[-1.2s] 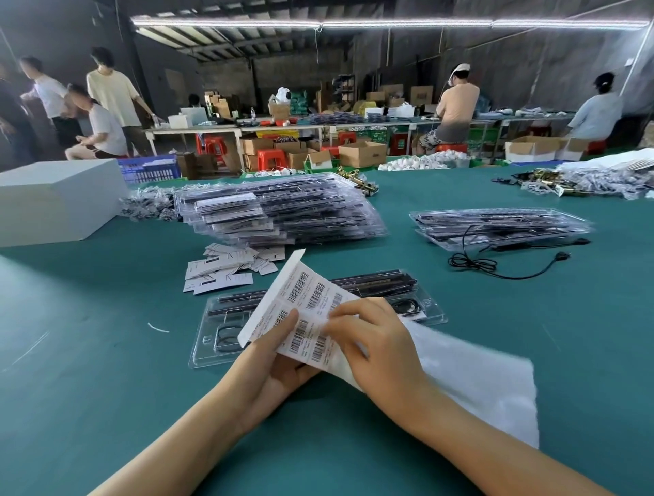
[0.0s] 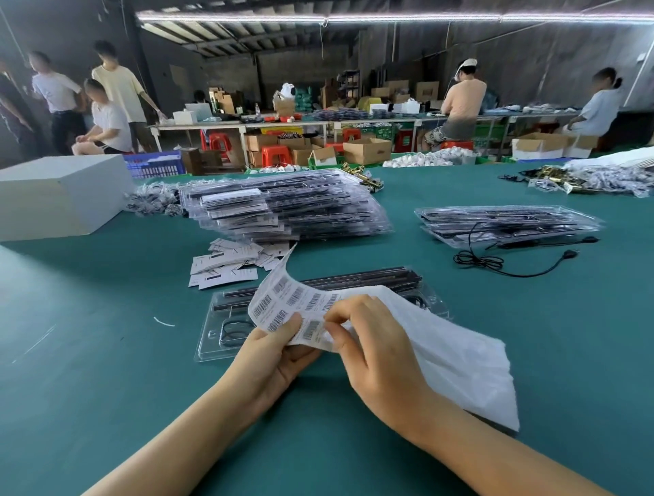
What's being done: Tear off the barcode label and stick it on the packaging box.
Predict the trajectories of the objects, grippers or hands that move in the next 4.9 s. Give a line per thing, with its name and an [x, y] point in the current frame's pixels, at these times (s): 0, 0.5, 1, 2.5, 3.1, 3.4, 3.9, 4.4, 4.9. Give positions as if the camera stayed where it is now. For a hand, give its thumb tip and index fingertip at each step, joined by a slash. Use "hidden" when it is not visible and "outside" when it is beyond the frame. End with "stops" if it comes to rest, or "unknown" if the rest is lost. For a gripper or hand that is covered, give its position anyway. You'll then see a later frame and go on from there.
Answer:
white barcode label backing sheet: [393, 332] [366, 353] [405, 371] [433, 360] stops
small barcode sticker: [316, 331] [406, 278] [444, 271] [255, 313] [264, 306] [259, 310] [259, 319] [260, 324] [259, 325]
left hand: [300, 314]/[313, 304] [263, 329]/[301, 304] [365, 395]/[362, 381] [243, 301]/[241, 313] [226, 298]/[225, 314] [238, 290]/[237, 317] [239, 304]/[236, 319] [241, 309]/[235, 321] [240, 312]/[226, 319]
right hand: [329, 320]/[332, 321] [415, 270]/[419, 271] [448, 272]/[449, 273] [263, 304]/[267, 307] [273, 298]/[273, 300] [266, 301]/[267, 303] [263, 307]/[265, 309] [262, 312]/[271, 307] [263, 306]/[281, 305]

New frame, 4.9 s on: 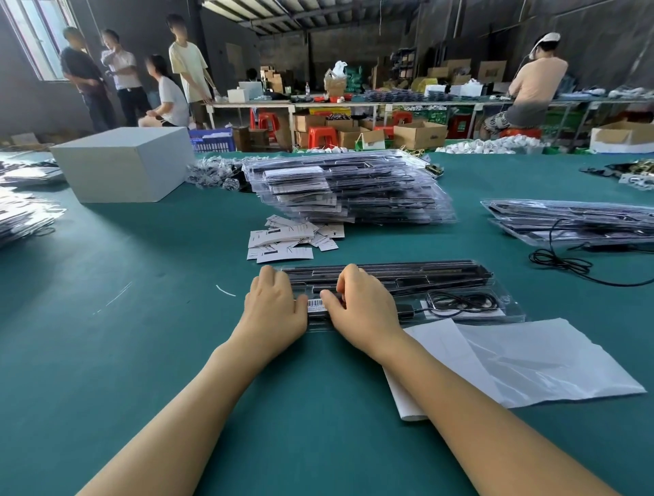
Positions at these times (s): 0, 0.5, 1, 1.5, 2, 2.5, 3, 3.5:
small barcode sticker: [318, 305] [320, 305] [315, 304] [325, 267] hidden hidden hidden hidden
clear plastic package with black rods and cable: [386, 295] [385, 294] [388, 292] [392, 272] [446, 131] [453, 247] [416, 252] [399, 251]
left hand: [300, 290]/[287, 295] [296, 287]/[283, 287] [279, 283]/[278, 279] [256, 251]/[265, 241] [348, 289]/[354, 281] [378, 296]/[375, 254] [312, 273]/[319, 262] [291, 275]/[299, 260]
right hand: [324, 286]/[342, 287] [340, 286]/[347, 281] [389, 275]/[387, 284] [337, 310]/[372, 274] [475, 211]/[480, 198] [480, 255]/[458, 254] [458, 254]/[421, 274] [456, 260]/[460, 269]

